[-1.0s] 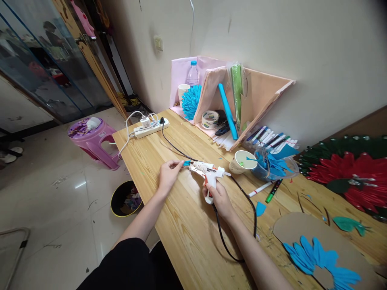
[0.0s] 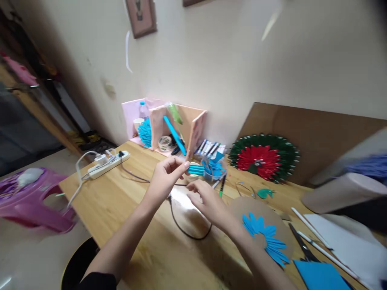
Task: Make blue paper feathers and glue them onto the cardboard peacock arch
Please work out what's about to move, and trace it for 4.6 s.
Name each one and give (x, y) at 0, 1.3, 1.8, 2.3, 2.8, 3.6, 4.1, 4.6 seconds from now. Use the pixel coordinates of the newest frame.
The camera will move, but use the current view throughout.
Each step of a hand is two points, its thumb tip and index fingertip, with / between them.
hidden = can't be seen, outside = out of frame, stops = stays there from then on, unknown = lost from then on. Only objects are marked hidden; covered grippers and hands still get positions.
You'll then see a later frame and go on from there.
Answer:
pleated blue paper feather: (195, 170) (306, 190) (305, 191) (303, 188) (304, 189) (308, 189) (305, 185) (308, 188)
left hand: (192, 163)/(188, 170) (300, 178)/(286, 186) (301, 178)/(288, 185) (299, 175)/(286, 184) (302, 177)/(289, 185) (308, 180)/(299, 189) (302, 175)/(293, 186) (307, 178)/(300, 187)
right hand: (190, 193)/(188, 190) (330, 201)/(327, 199) (326, 199)/(323, 200) (318, 201)/(324, 196) (321, 202)/(326, 198) (323, 200)/(328, 201) (329, 198)/(330, 197) (326, 198)/(327, 197)

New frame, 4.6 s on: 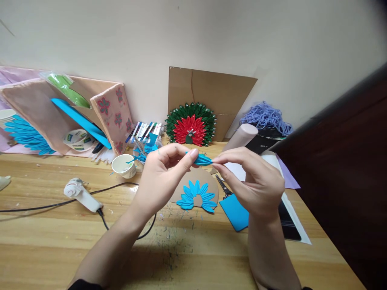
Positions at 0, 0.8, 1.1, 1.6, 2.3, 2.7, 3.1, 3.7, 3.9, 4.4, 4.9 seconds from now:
pleated blue paper feather: (203, 160) (203, 160) (203, 160) (202, 160) (202, 158) (201, 159) (202, 159) (203, 159) (203, 161) (201, 158) (187, 147)
left hand: (198, 151)/(198, 162) (201, 150)/(210, 163) (202, 151)/(210, 167) (199, 151)/(201, 166) (204, 157)/(205, 167) (201, 160)/(200, 163) (195, 157)/(195, 161) (197, 160)/(199, 154) (192, 160)/(197, 157) (193, 157)/(194, 160) (182, 145)/(180, 149)
right hand: (216, 164)/(215, 165) (216, 167)/(215, 165) (216, 167)/(215, 167) (216, 164)/(215, 167) (216, 165)/(214, 164) (216, 166)/(213, 165) (217, 165)/(214, 165) (218, 165)/(215, 166) (218, 165)/(215, 166) (209, 161)/(208, 162) (218, 150)/(217, 148)

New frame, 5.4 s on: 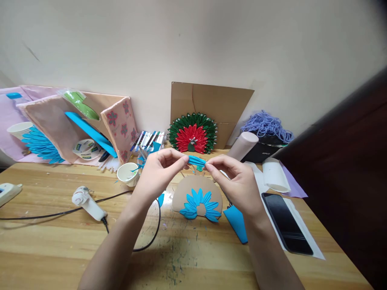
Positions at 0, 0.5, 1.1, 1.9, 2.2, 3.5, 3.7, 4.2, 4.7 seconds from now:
white hot glue gun: (90, 205) (90, 205) (90, 205) (90, 205) (90, 205) (101, 220) (100, 222) (96, 225) (93, 227)
pleated blue paper feather: (197, 161) (191, 159) (192, 163) (183, 171) (101, 213) (68, 224) (71, 224) (74, 223) (76, 224)
left hand: (190, 158)/(189, 163) (186, 155)/(184, 162) (190, 158)/(188, 165) (176, 171)/(177, 173) (88, 221)/(89, 217) (58, 230)/(65, 223) (63, 229)/(69, 223) (66, 228)/(72, 222) (67, 229)/(73, 223)
right hand: (208, 166)/(206, 168) (263, 142)/(260, 152) (200, 167)/(199, 165) (229, 156)/(220, 149) (200, 181)/(195, 190) (105, 236)/(107, 228) (104, 238)/(107, 235) (105, 238)/(107, 242) (104, 239)/(107, 243)

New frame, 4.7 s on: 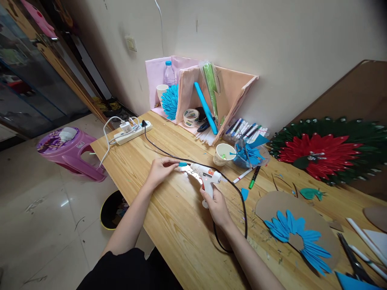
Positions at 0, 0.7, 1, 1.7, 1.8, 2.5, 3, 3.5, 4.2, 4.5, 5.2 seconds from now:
white hot glue gun: (206, 176) (206, 176) (204, 169) (199, 161) stops
pleated blue paper feather: (183, 164) (182, 163) (178, 158) (256, 182) (279, 179) (271, 199) (273, 201) (276, 204) (275, 201) (272, 199) (274, 206)
cardboard arch with blue feathers: (296, 230) (296, 230) (296, 230) (296, 230) (296, 230) (295, 217) (292, 217) (297, 219) (296, 220) (295, 220) (292, 222)
left hand: (179, 164)/(180, 163) (179, 164)/(179, 161) (175, 160)/(174, 155) (251, 182)/(243, 175) (275, 182)/(264, 177) (268, 192)/(264, 195) (270, 195)/(266, 198) (272, 198)/(268, 201) (273, 195)/(267, 200) (269, 192)/(265, 196) (271, 200)/(268, 204)
right hand: (202, 189)/(199, 192) (200, 189)/(198, 191) (197, 178)/(195, 174) (220, 195)/(218, 188) (262, 207)/(254, 204) (289, 217)/(286, 215) (288, 213)/(288, 214) (294, 216)/(293, 213) (295, 217)/(292, 212) (291, 215)/(292, 213) (282, 220)/(285, 219)

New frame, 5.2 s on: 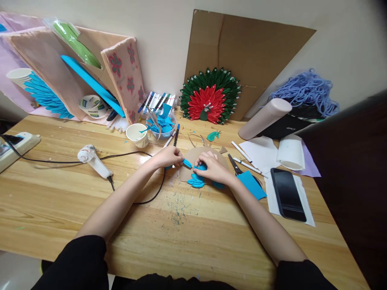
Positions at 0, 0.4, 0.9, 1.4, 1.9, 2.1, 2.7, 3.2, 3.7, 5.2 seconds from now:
pleated blue paper feather: (187, 164) (189, 167) (189, 165) (194, 170) (196, 171) (196, 171) (197, 172) (196, 171) (196, 170) (196, 168)
left hand: (184, 160)/(183, 164) (186, 163)/(185, 167) (186, 163)/(185, 166) (189, 167)/(189, 170) (190, 167)/(191, 170) (191, 168)/(191, 171) (195, 169)/(192, 170) (192, 168)/(191, 165) (195, 165)/(190, 165) (191, 165)/(191, 160)
right hand: (194, 170)/(196, 168) (196, 168)/(197, 169) (198, 168)/(199, 169) (199, 168)/(199, 168) (198, 167)/(200, 168) (198, 168)/(200, 168) (199, 168)/(199, 165) (202, 172)/(201, 172) (202, 171)/(201, 171) (225, 176)/(225, 178)

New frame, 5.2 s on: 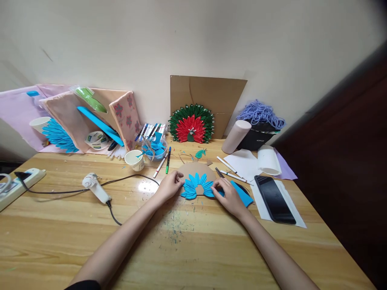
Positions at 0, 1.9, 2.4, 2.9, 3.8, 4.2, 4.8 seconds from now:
small flat blue paper piece: hidden (178, 177) (191, 180) (195, 168) (196, 169) stops
left hand: (183, 181)/(184, 177) (180, 181)/(177, 184) (192, 185)/(186, 190) (199, 174)/(192, 173) (197, 167)/(196, 171) stops

